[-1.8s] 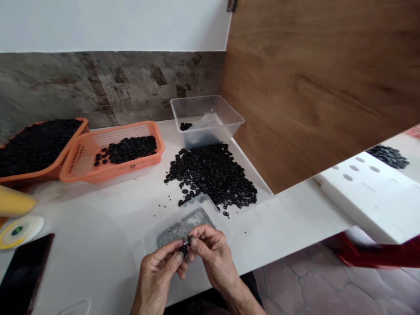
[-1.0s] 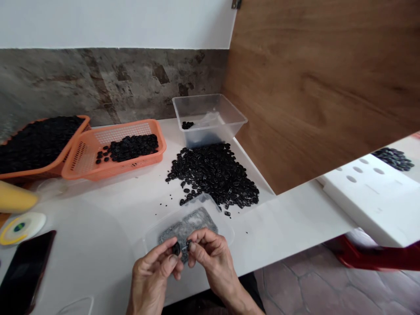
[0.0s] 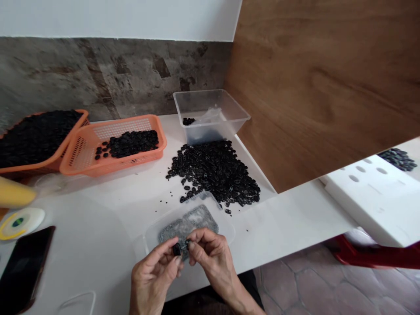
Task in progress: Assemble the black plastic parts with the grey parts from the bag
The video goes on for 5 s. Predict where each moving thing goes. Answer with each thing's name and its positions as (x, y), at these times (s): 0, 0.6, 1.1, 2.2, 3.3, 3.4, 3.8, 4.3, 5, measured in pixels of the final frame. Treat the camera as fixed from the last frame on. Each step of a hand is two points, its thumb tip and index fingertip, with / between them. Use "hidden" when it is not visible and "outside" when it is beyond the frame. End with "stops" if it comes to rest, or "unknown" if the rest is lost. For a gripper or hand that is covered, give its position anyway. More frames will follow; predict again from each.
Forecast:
black oval plastic cap: (177, 249) (178, 250) (179, 250) (178, 252) (175, 255) (174, 256) (175, 253) (174, 248) (174, 265)
small black plastic insert: (188, 244) (185, 245) (184, 247) (182, 250) (179, 255) (178, 255) (177, 253) (175, 248) (175, 265)
left hand: (178, 255)/(176, 239) (180, 257)/(178, 240) (182, 257)/(180, 241) (180, 260)/(181, 243) (174, 254)/(181, 250) (174, 254)/(181, 253) (177, 251)/(184, 251) (173, 246)/(179, 246) (175, 261)/(187, 258)
right hand: (188, 243)/(187, 245) (188, 243)/(187, 245) (185, 247)/(185, 248) (185, 249)/(182, 252) (179, 257)/(178, 259) (178, 258)/(178, 260) (176, 256)/(170, 259) (179, 245)/(168, 241) (177, 265)/(167, 251)

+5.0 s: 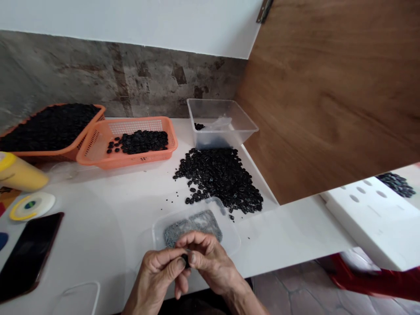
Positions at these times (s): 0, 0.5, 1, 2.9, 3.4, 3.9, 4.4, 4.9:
black oval plastic cap: (185, 260) (186, 257) (180, 245) hidden hidden hidden hidden hidden
small black plastic insert: (186, 260) (187, 257) (181, 246) hidden hidden hidden hidden hidden
small black plastic insert: hidden hidden hidden hidden hidden (238, 217) (232, 234) (205, 237)
left hand: (186, 256)/(196, 255) (187, 256)/(198, 255) (180, 243)/(184, 242) unknown
right hand: (191, 259)/(178, 246) (193, 255)/(182, 246) (196, 237)/(184, 232) (240, 205)/(238, 210) (235, 219)/(231, 224) (240, 222)/(239, 224) (236, 233)/(227, 228) (207, 238)/(202, 235)

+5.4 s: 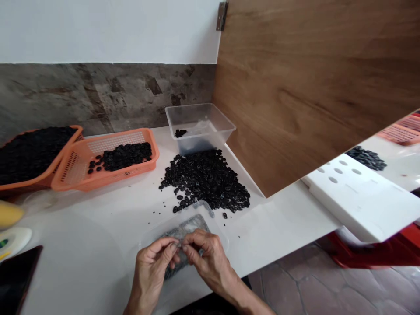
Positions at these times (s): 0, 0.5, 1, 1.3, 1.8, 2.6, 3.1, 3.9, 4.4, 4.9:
small black plastic insert: (182, 244) (182, 241) (183, 244) (181, 245) (180, 247) (174, 251) (175, 248) (191, 249) (194, 250) (191, 241)
small grey metal spring: (178, 244) (177, 241) (177, 243) (179, 245) (176, 247) (172, 249) (172, 248) (188, 249) (190, 249) (187, 240)
left hand: (177, 241)/(178, 242) (175, 240)/(178, 245) (176, 241)/(178, 241) (181, 244)/(183, 247) (174, 247)/(174, 245) (172, 246)/(171, 248) (168, 243)/(175, 248) (169, 188)/(169, 190) (180, 181)/(177, 188) (177, 242)/(177, 229)
right hand: (185, 244)/(181, 254) (183, 242)/(182, 252) (188, 244)/(182, 242) (183, 247)/(178, 245) (181, 243)/(183, 253) (174, 247)/(178, 260) (177, 244)/(180, 257) (194, 245)/(195, 256) (195, 244)/(196, 254) (193, 236)/(191, 245)

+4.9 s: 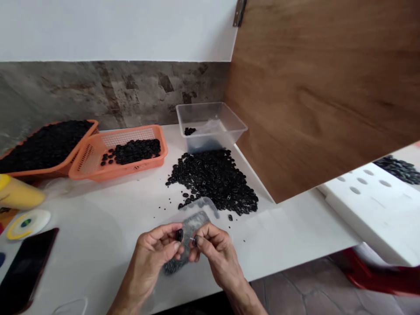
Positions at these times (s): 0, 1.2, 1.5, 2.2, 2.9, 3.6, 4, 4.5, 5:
small black plastic insert: (195, 241) (178, 249) (177, 250) (177, 250) (180, 260) (177, 264) (173, 245) (177, 252) (181, 253)
black oval plastic cap: (179, 234) (174, 250) (173, 251) (174, 250) (178, 259) (175, 264) (172, 245) (175, 251) (179, 252)
left hand: (181, 240)/(182, 227) (176, 259)/(179, 241) (176, 259)/(180, 242) (175, 254)/(180, 238) (174, 256)/(184, 249) (174, 262)/(183, 252) (170, 243)/(176, 233) (174, 248)/(178, 241) (177, 250)/(182, 243)
right hand: (197, 235)/(195, 244) (177, 246)/(183, 257) (176, 246)/(182, 259) (177, 247)/(182, 260) (181, 261)/(184, 256) (177, 263)/(182, 266) (188, 253)/(190, 257) (182, 254)/(183, 256) (182, 258)/(185, 257)

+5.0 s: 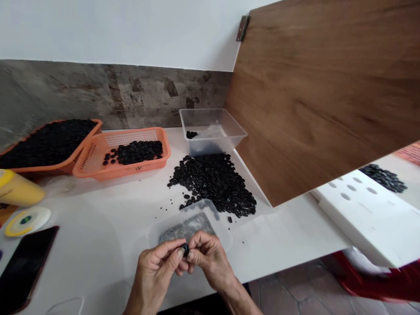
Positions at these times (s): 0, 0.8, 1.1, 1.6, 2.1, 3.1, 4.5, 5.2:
small black plastic insert: (186, 250) (190, 253) (183, 255) (186, 255) (150, 172) hidden hidden hidden
black oval plastic cap: (184, 249) (188, 253) (182, 255) (185, 255) (149, 172) hidden hidden hidden
small black plastic insert: hidden hidden hidden (234, 219) (234, 219) hidden (203, 243) (204, 243)
left hand: (183, 247)/(187, 241) (186, 255)/(192, 245) (181, 255)/(184, 267) (184, 251)/(186, 265) (147, 174)/(148, 177) unknown
right hand: (188, 255)/(189, 254) (193, 249)/(191, 256) (194, 260)/(188, 245) (184, 261)/(175, 266) (222, 239)/(221, 225) (239, 218)/(233, 221) (202, 244)/(197, 239) (203, 247)/(200, 246)

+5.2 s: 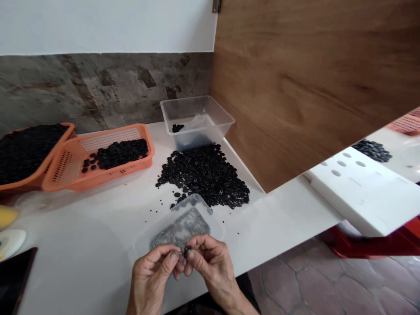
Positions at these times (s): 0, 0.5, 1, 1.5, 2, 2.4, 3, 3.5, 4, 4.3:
small black plastic insert: (186, 251) (183, 255) (182, 257) (183, 252) (189, 250) (197, 245) (196, 239) (184, 248) (176, 251) (176, 248)
small grey metal spring: (182, 253) (180, 255) (180, 256) (180, 252) (186, 247) (193, 245) (192, 237) (181, 246) (175, 250) (175, 248)
black oval plastic cap: hidden hidden hidden hidden hidden hidden (165, 180) (177, 257) (173, 261) (173, 262)
left hand: (176, 250)/(179, 251) (177, 255)/(180, 256) (177, 253)/(181, 256) (172, 249)/(180, 247) (162, 183)/(163, 182) unknown
right hand: (189, 253)/(187, 251) (186, 257)/(184, 258) (184, 257)/(182, 260) (186, 252)/(186, 251) (192, 247)/(190, 245) (199, 244)/(197, 244) (198, 236)/(197, 235) (186, 244)/(186, 241) (179, 247)/(180, 245) (179, 246)/(179, 244)

